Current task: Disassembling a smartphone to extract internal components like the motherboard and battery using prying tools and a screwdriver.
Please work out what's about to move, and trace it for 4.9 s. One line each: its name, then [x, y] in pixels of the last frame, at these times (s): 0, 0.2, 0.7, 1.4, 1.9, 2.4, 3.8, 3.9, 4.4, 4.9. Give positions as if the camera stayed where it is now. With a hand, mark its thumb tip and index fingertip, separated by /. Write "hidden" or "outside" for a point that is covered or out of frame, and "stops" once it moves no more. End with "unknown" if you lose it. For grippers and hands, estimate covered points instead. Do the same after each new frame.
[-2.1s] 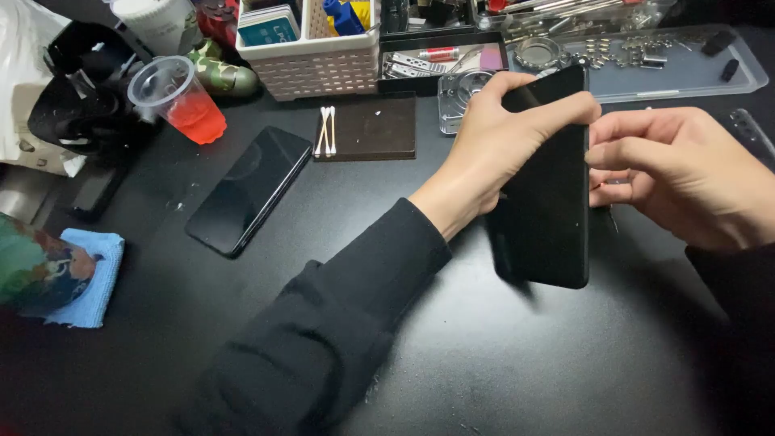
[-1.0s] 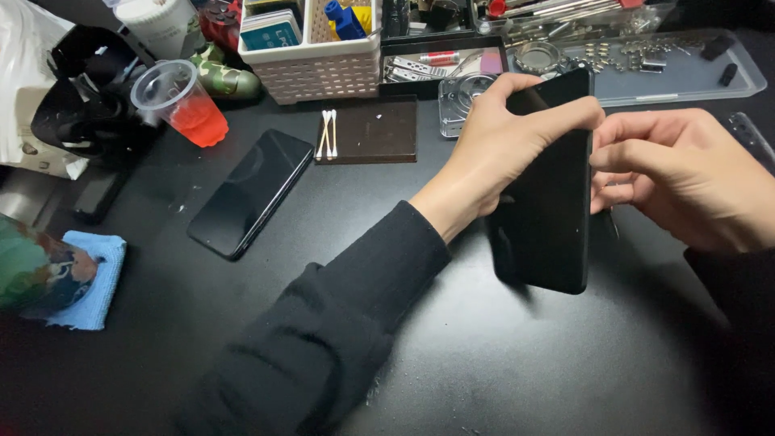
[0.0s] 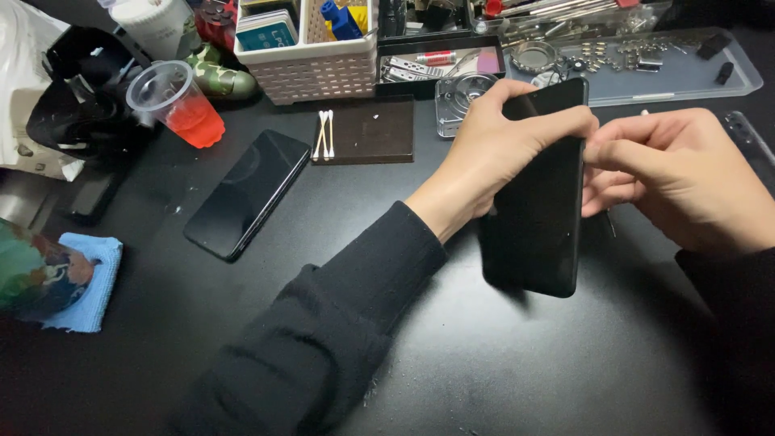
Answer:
black smartphone (screen assembly with orange flex cables): [535, 191] [538, 200] [540, 211] [533, 217] [530, 219] [541, 192] [559, 69] [578, 70] [593, 67] [592, 69]
left hand: [590, 128]/[551, 95] [593, 134]/[557, 104] [606, 135]/[560, 107] [602, 156]/[568, 128] [597, 161]/[564, 129] [599, 112]/[565, 85] [496, 15]/[447, 27] [529, 29]/[463, 28] [576, 46]/[480, 24] [580, 52]/[483, 24]
right hand: [584, 149]/[584, 168] [590, 166]/[587, 181] [599, 180]/[581, 200] [608, 148]/[579, 115] [601, 149]/[571, 124] [627, 113]/[601, 103] [669, 94]/[642, 69] [691, 86]/[672, 68] [707, 83]/[696, 71] [711, 94]/[685, 81]

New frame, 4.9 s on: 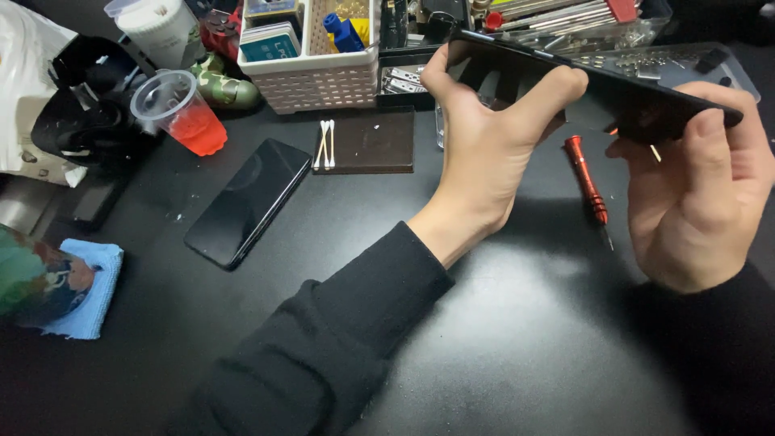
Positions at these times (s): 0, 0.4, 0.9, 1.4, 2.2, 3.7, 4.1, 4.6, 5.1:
black smartphone (screen assembly with orange flex cables): [587, 90] [569, 95] [593, 75] [541, 125] [536, 145] [550, 150] [549, 155] [544, 155] [533, 157]
left hand: [574, 76]/[480, 44] [572, 69]/[478, 54] [594, 61]/outside [590, 92]/[543, 10] [587, 104]/[527, 35] [606, 143]/[545, 30] [602, 149]/[545, 36] [593, 146]/[534, 38] [577, 148]/[521, 45]
right hand: [705, 117]/[680, 102] [697, 137]/[664, 116] [688, 153]/[675, 122] [567, 183]/[576, 195] [567, 194]/[552, 185] [574, 193]/[573, 201] [567, 197]/[566, 206] [565, 190]/[565, 204] [554, 195]/[553, 204]

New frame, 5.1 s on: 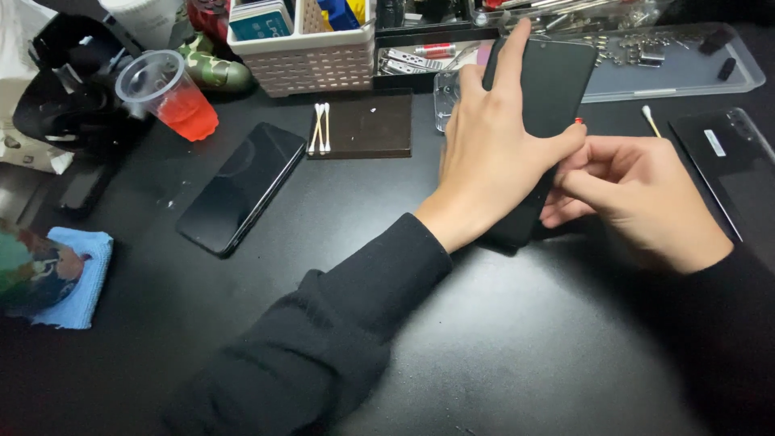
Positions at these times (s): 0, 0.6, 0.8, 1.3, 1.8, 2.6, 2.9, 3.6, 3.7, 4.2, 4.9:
black smartphone (screen assembly with orange flex cables): [535, 138] [530, 130] [532, 134] [538, 138] [541, 136] [540, 132] [543, 136] [538, 133] [538, 134] [538, 137] [550, 110]
left hand: [580, 127]/[525, 19] [577, 125]/[525, 7] [575, 130]/[531, 10] [586, 133]/[538, 20] [596, 113]/[537, 13] [587, 112]/[543, 7] [593, 122]/[538, 14] [596, 105]/[518, 14] [595, 105]/[518, 15] [592, 113]/[520, 17] [596, 144]/outside
right hand: [555, 177]/[554, 187] [552, 171]/[556, 189] [550, 177]/[544, 186] [561, 177]/[543, 179] [568, 162]/[548, 175] [564, 156]/[544, 172] [565, 167]/[551, 176] [579, 154]/[575, 160] [581, 160]/[566, 154] [567, 179]/[565, 166] [576, 178]/[580, 127]

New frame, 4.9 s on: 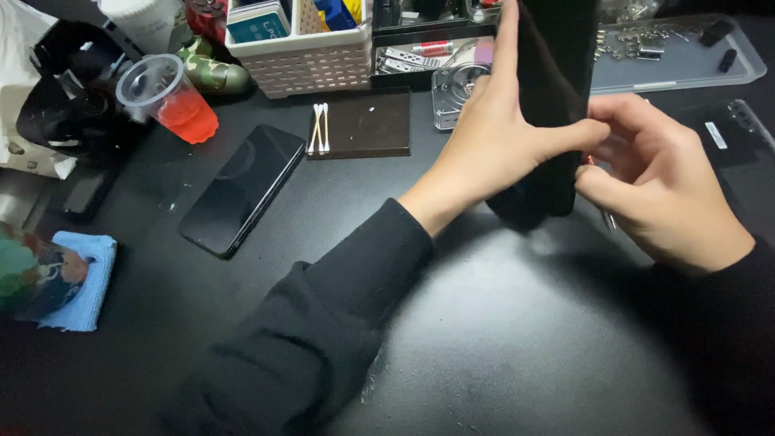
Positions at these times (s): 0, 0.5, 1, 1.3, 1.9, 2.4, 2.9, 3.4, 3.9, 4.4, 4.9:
black smartphone (screen assembly with orange flex cables): [547, 103] [549, 108] [538, 93] [535, 96] [538, 98] [536, 95] [567, 85] [577, 107] [581, 107] [571, 82] [579, 93]
left hand: [594, 136]/outside [606, 126]/[504, 10] [595, 95]/outside [592, 104]/[483, 4] [591, 138]/[486, 8] [581, 131]/[483, 20] [608, 62]/outside [604, 69]/[548, 54] [610, 81]/[510, 36] [579, 41]/[536, 35] [571, 31]/[604, 100]
right hand: [575, 172]/[579, 119] [590, 170]/[580, 125] [587, 175]/[565, 124] [579, 181]/[554, 131] [573, 188]/[562, 125] [573, 179]/[569, 107] [636, 137]/[638, 76] [637, 155]/[628, 80] [633, 158]/[632, 90] [626, 141]/[663, 74] [655, 104]/[628, 87]

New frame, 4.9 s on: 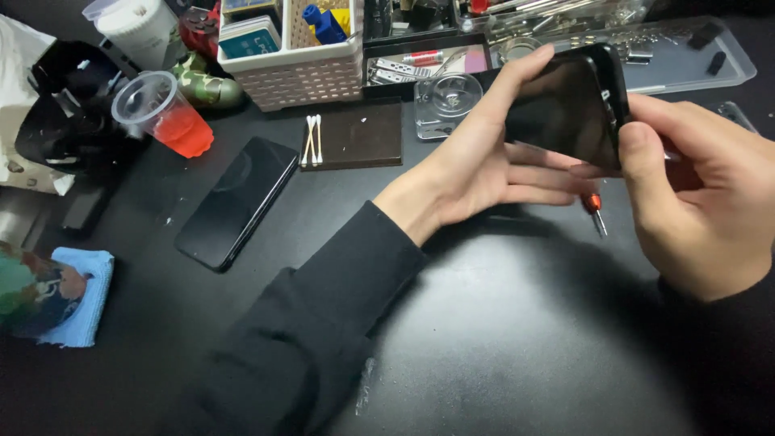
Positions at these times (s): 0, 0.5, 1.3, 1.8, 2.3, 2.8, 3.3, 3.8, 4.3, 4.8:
black smartphone (screen assembly with orange flex cables): [561, 107] [573, 95] [530, 162] [540, 113] [512, 75] [504, 77] [496, 74] [477, 43] [494, 86] [491, 106]
black phone midframe: hidden hidden hidden hidden hidden hidden hidden [486, 28] [500, 80] [497, 100]
left hand: [545, 52]/[588, 111] [606, 171]/[566, 15] [578, 174]/[509, 97] [593, 131]/[518, 53] [542, 86]/outside [494, 6]/outside outside/[460, 5] outside/[440, 3] [448, 35]/[451, 45] [504, 117]/[453, 66]
right hand: [634, 117]/[609, 100] [649, 87]/[619, 76] [569, 118]/[583, 157] [576, 62]/[615, 96] [566, 59]/[560, 66] [520, 32]/[486, 7] [521, 59]/[518, 70] [511, 74]/[484, 60] [527, 115]/[512, 107] [526, 139]/[508, 132]

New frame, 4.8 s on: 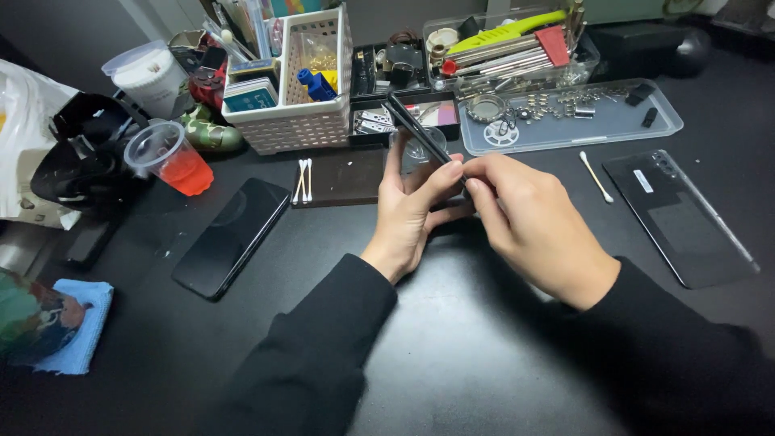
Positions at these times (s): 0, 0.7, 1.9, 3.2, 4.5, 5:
black smartphone (screen assembly with orange flex cables): [446, 160] [440, 166] [444, 170] [461, 195] [466, 212] [475, 217]
black phone midframe: [451, 155] [448, 151] [454, 157] [513, 109] [595, 93] [652, 147]
left hand: [455, 169]/[418, 126] [453, 178]/[406, 126] [462, 188]/[434, 141] [438, 179]/[446, 175] [401, 176]/[418, 169] [432, 183]/[410, 168]
right hand: [472, 187]/[460, 181] [469, 191]/[466, 182] [497, 176]/[482, 168] [577, 135]/[536, 133] [628, 133]/[623, 118] unknown

